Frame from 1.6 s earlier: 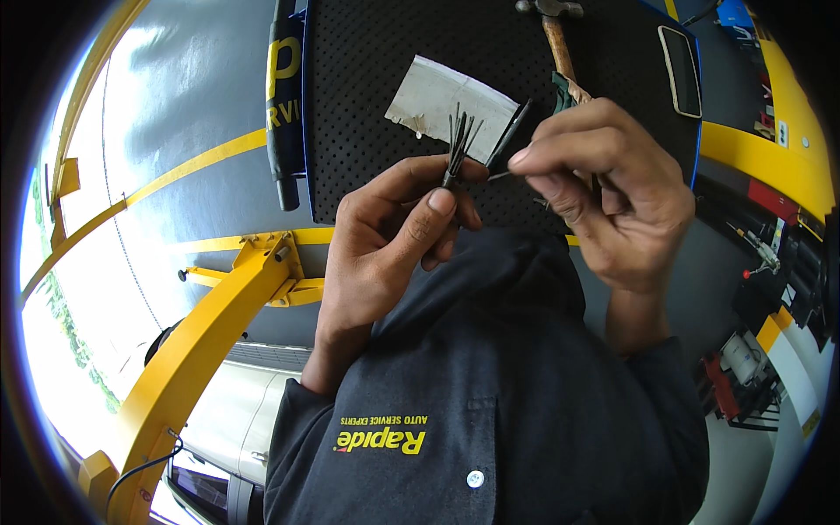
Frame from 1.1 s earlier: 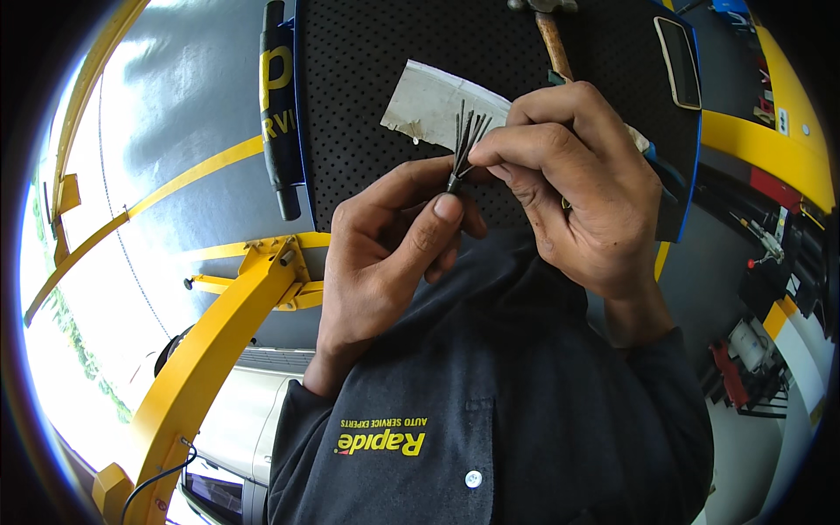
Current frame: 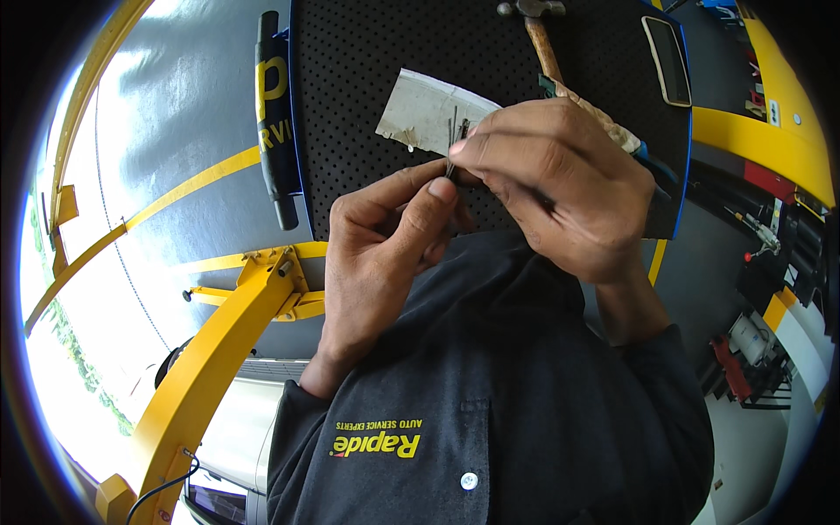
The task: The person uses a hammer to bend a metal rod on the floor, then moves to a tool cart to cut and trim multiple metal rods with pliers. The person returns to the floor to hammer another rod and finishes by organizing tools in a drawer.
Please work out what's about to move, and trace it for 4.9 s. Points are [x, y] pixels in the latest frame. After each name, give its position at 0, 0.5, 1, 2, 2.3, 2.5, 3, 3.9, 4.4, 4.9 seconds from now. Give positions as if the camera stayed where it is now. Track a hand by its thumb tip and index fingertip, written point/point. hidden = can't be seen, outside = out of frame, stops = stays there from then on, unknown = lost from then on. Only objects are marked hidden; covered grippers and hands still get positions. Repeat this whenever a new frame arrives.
bundle of thin metal rods in a sleeve: [451, 160] [459, 156] [458, 155] [460, 155] [455, 151] [461, 149] [472, 144] [452, 147] [443, 148] [447, 153]
blue-handled cutting pliers: [638, 150] [638, 150] [638, 150] [638, 150] [638, 150] [638, 150] [638, 150] [553, 162] [545, 161] [543, 160]
left hand: [444, 183]/[463, 165] [445, 178]/[467, 169] [447, 177]/[470, 171] [450, 172]/[469, 167] [444, 163]/[469, 170] [451, 161]/[476, 170] [463, 155]/[487, 162] [446, 176]/[481, 171] [440, 182]/[465, 163] [446, 178]/[461, 164]
right hand: [478, 159]/[465, 137] [475, 146]/[471, 113] [489, 141]/[489, 116] [477, 150]/[490, 135] [479, 153]/[493, 138] [492, 157]/[505, 139] [636, 187]/[653, 172] [560, 212]/[566, 176] [559, 212]/[560, 175] [568, 210]/[566, 172]

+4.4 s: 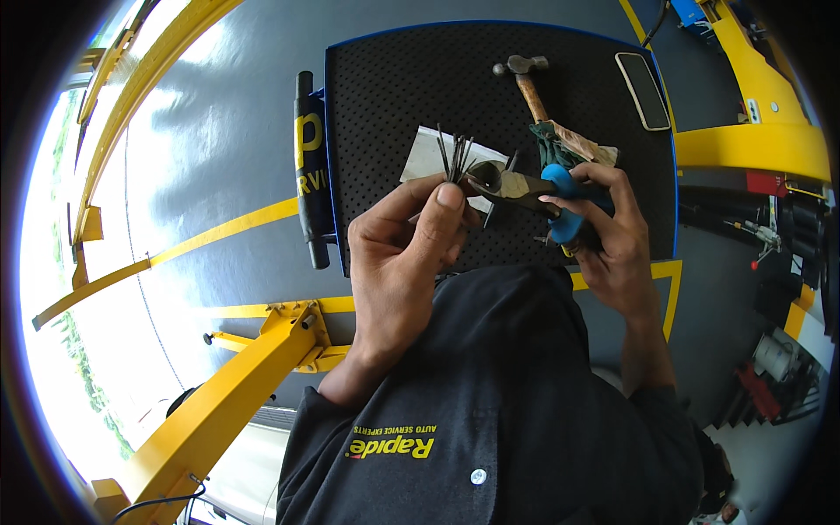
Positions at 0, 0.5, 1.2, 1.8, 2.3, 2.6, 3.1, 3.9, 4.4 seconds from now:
bundle of thin metal rods in a sleeve: [453, 172] [456, 174] [461, 178] [437, 198] [442, 197] [443, 199] [444, 196] [454, 185] [463, 190]
blue-handled cutting pliers: [539, 192] [538, 191] [539, 198] [487, 232] [488, 228] [487, 229] [492, 227] [510, 209] [519, 210]
left hand: [451, 193]/[470, 185] [455, 189]/[467, 185] [459, 199]/[468, 193] [437, 198]/[447, 209] [445, 201]/[452, 210] [445, 204]/[453, 212] [443, 199]/[454, 208] [446, 190]/[466, 211] [452, 193]/[472, 218]
right hand: [554, 231]/[549, 197] [562, 228]/[554, 195] [561, 231]/[570, 202] [492, 260]/[504, 249] [492, 250]/[511, 260] [489, 253]/[511, 265] [503, 245]/[517, 245] [524, 221]/[520, 187] [526, 199]/[521, 169]

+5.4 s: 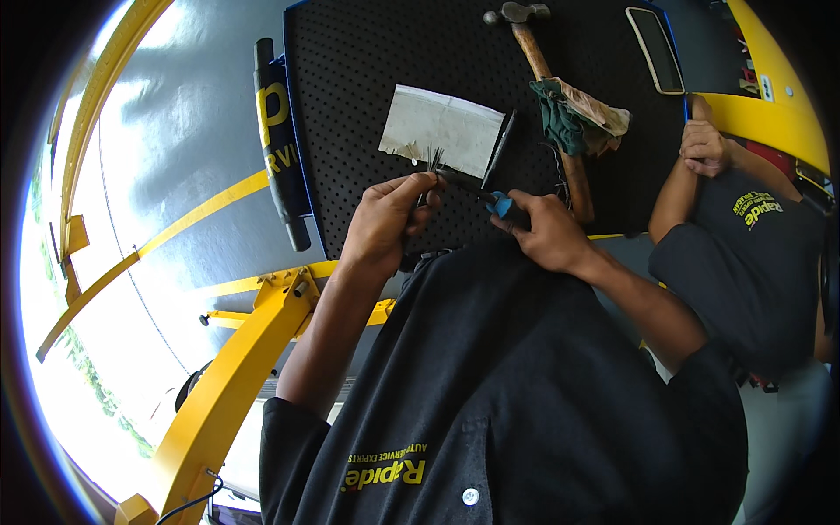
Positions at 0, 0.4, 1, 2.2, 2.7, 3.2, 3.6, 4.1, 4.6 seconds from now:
bundle of thin metal rods in a sleeve: [432, 168] [436, 162] [455, 174] [468, 173] [438, 164] [449, 162] [452, 168] [448, 137] [455, 142]
blue-handled cutting pliers: [488, 198] [502, 177] [518, 181] [525, 184] [493, 201] [512, 177] [520, 174] [499, 190] [524, 205]
left hand: [427, 172]/[443, 185] [429, 172]/[450, 188] [444, 183]/[466, 203] [462, 187]/[477, 206] [434, 173]/[448, 184] [439, 171]/[458, 188] [443, 177]/[447, 216] [450, 154]/[448, 149] [452, 160]/[446, 140]
right hand: [502, 221]/[509, 211] [529, 189]/[521, 150] [534, 173]/[530, 128] [530, 185]/[539, 166] [496, 225]/[504, 217] [533, 189]/[525, 152] [537, 176]/[538, 145] [496, 220]/[509, 218] [522, 257]/[515, 254]

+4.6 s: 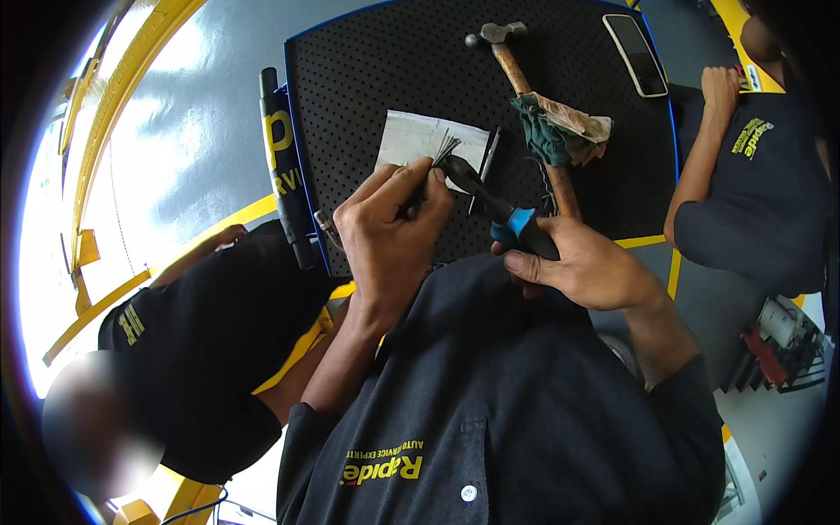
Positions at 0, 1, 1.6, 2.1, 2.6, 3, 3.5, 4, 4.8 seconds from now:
bundle of thin metal rods in a sleeve: [437, 160] [435, 159] [384, 160] [399, 172] [433, 194] [451, 196] [458, 194] [457, 184] [443, 208]
blue-handled cutting pliers: [504, 215] [485, 199] [496, 204] [489, 192] [521, 235] [521, 235] [521, 235] [521, 235] [533, 142]
left hand: [434, 177]/[429, 159] [432, 170]/[430, 169] [378, 171]/[405, 171] [386, 191]/[424, 176] [421, 224]/[446, 199] [445, 225]/[459, 195] [448, 217]/[477, 200] [449, 203]/[473, 205] [430, 226]/[462, 231]
right hand: [502, 263]/[500, 263] [478, 225]/[494, 237] [516, 229]/[524, 206] [501, 203]/[504, 167] [458, 203]/[463, 188] [468, 201]/[472, 188] [498, 174]/[475, 136] [485, 163]/[458, 135] [554, 204]/[532, 136]

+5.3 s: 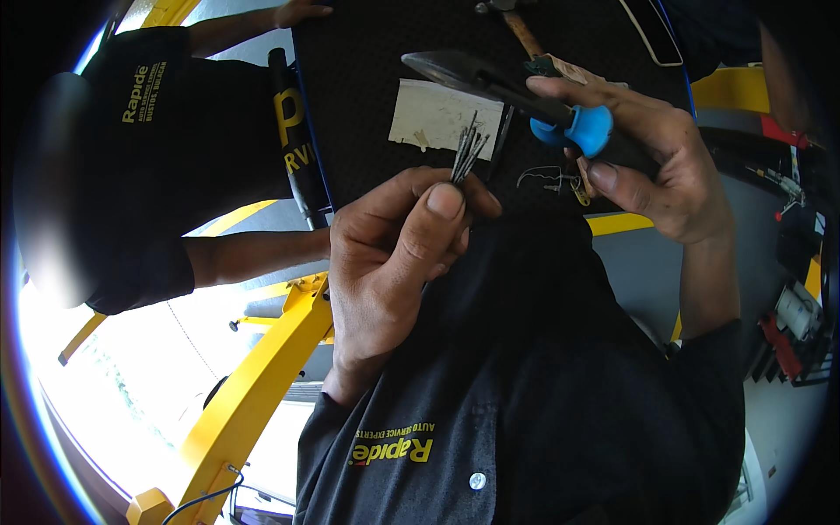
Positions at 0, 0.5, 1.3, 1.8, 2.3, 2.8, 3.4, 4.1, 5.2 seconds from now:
bundle of thin metal rods in a sleeve: [461, 168] [453, 172] [439, 158] [434, 164] [436, 160] [445, 161] [457, 168] [460, 133] [453, 132]
blue-handled cutting pliers: [547, 113] [555, 118] [545, 109] [527, 130] [531, 124] [541, 123] [546, 112] [570, 88] [553, 95]
left hand: [439, 193]/[482, 200] [439, 190]/[482, 197] [422, 179]/[462, 191] [419, 179]/[453, 192] [421, 178]/[460, 195] [430, 175]/[463, 199] [443, 180]/[473, 207] [448, 154]/[484, 140] [443, 146]/[474, 148]
right hand: [596, 184]/[546, 94] [599, 170]/[556, 62] [588, 174]/[543, 66] [579, 182]/[534, 76] [572, 187]/[540, 92] [578, 186]/[545, 86] [593, 172]/[536, 72] [601, 149]/[576, 46] [590, 155]/[551, 42]

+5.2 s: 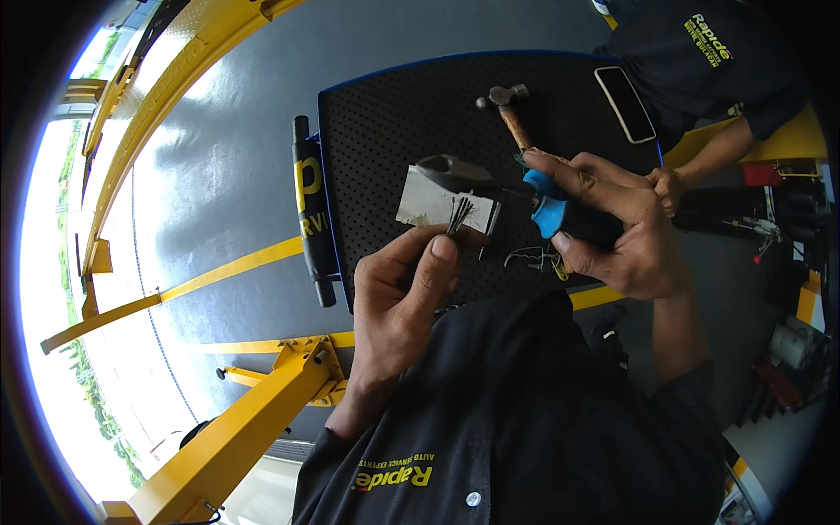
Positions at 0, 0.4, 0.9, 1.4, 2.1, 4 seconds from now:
bundle of thin metal rods in a sleeve: [454, 224] [445, 216] [453, 217] [453, 223] [448, 232] [429, 219]
blue-handled cutting pliers: [529, 196] [529, 184] [531, 186] [529, 190] [525, 198] [511, 177]
left hand: [447, 236]/[469, 236] [437, 235]/[461, 222] [445, 235]/[461, 222] [448, 239]/[462, 229] [446, 248]/[453, 236] [428, 243]/[439, 223]
right hand: [559, 239]/[530, 153] [556, 232]/[532, 151] [562, 231]/[533, 154] [560, 234]/[529, 155] [558, 237]/[524, 164] [531, 214]/[525, 155]

